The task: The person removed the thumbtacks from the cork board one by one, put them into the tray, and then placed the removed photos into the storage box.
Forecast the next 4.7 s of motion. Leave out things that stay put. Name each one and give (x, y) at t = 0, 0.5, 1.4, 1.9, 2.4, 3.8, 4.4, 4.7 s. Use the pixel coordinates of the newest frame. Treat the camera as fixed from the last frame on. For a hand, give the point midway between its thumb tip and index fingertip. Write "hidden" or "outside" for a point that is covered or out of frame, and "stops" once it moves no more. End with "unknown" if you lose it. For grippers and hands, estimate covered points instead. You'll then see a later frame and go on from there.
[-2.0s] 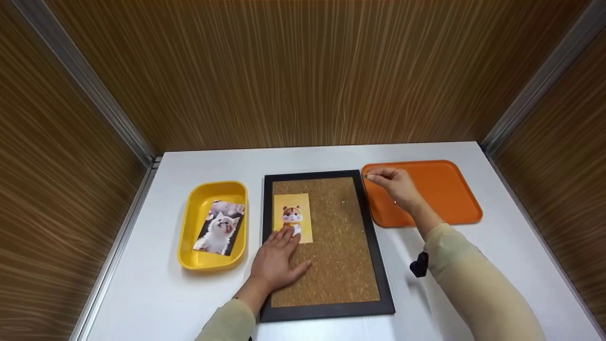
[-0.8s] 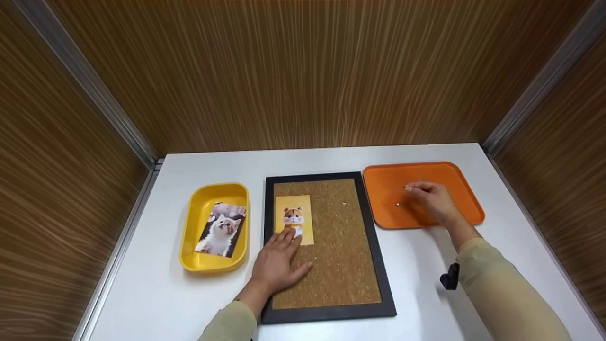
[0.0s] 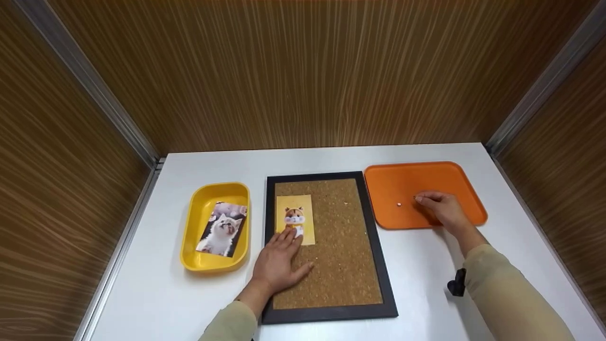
right hand: (421, 195) (419, 197) (418, 197) (420, 193) (422, 180) (344, 181) (326, 190) (321, 193)

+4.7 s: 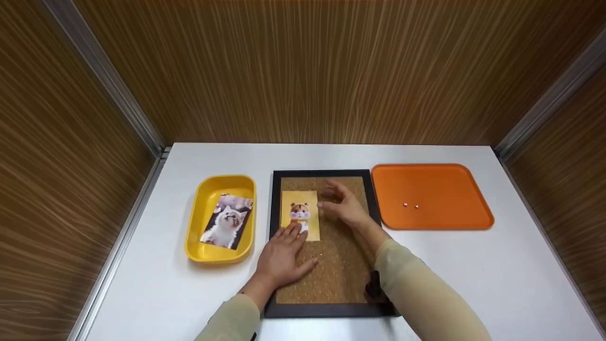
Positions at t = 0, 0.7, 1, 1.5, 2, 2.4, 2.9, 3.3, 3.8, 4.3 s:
right hand: (328, 190) (325, 197) (324, 198) (323, 199) (323, 199) (323, 199) (324, 199) (324, 199) (322, 203) (319, 204)

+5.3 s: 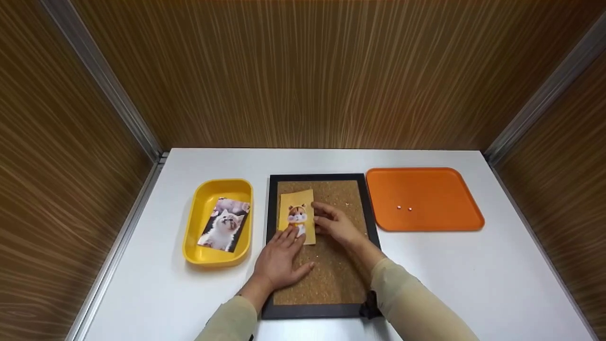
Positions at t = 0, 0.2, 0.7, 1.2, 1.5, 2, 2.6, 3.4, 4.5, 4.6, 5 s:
left hand: (314, 246) (314, 246) (314, 246) (314, 245) (312, 243) (307, 239) (286, 223) (237, 222) (208, 238) stops

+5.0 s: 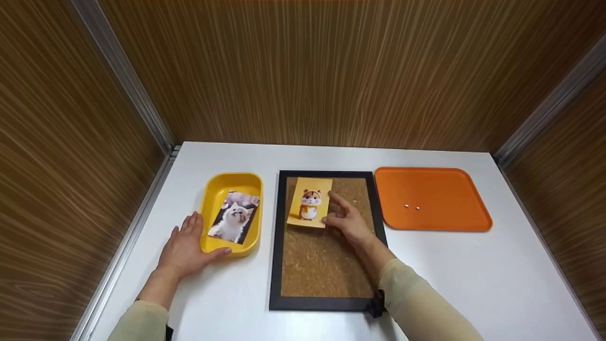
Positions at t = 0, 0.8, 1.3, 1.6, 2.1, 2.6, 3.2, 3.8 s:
yellow hamster photo: (310, 202) (292, 191) (272, 192) (262, 192) (248, 196) (239, 199) (237, 202) (234, 202)
right hand: (330, 203) (315, 193) (295, 191) (285, 191) (272, 194) (262, 198) (259, 200) (257, 200)

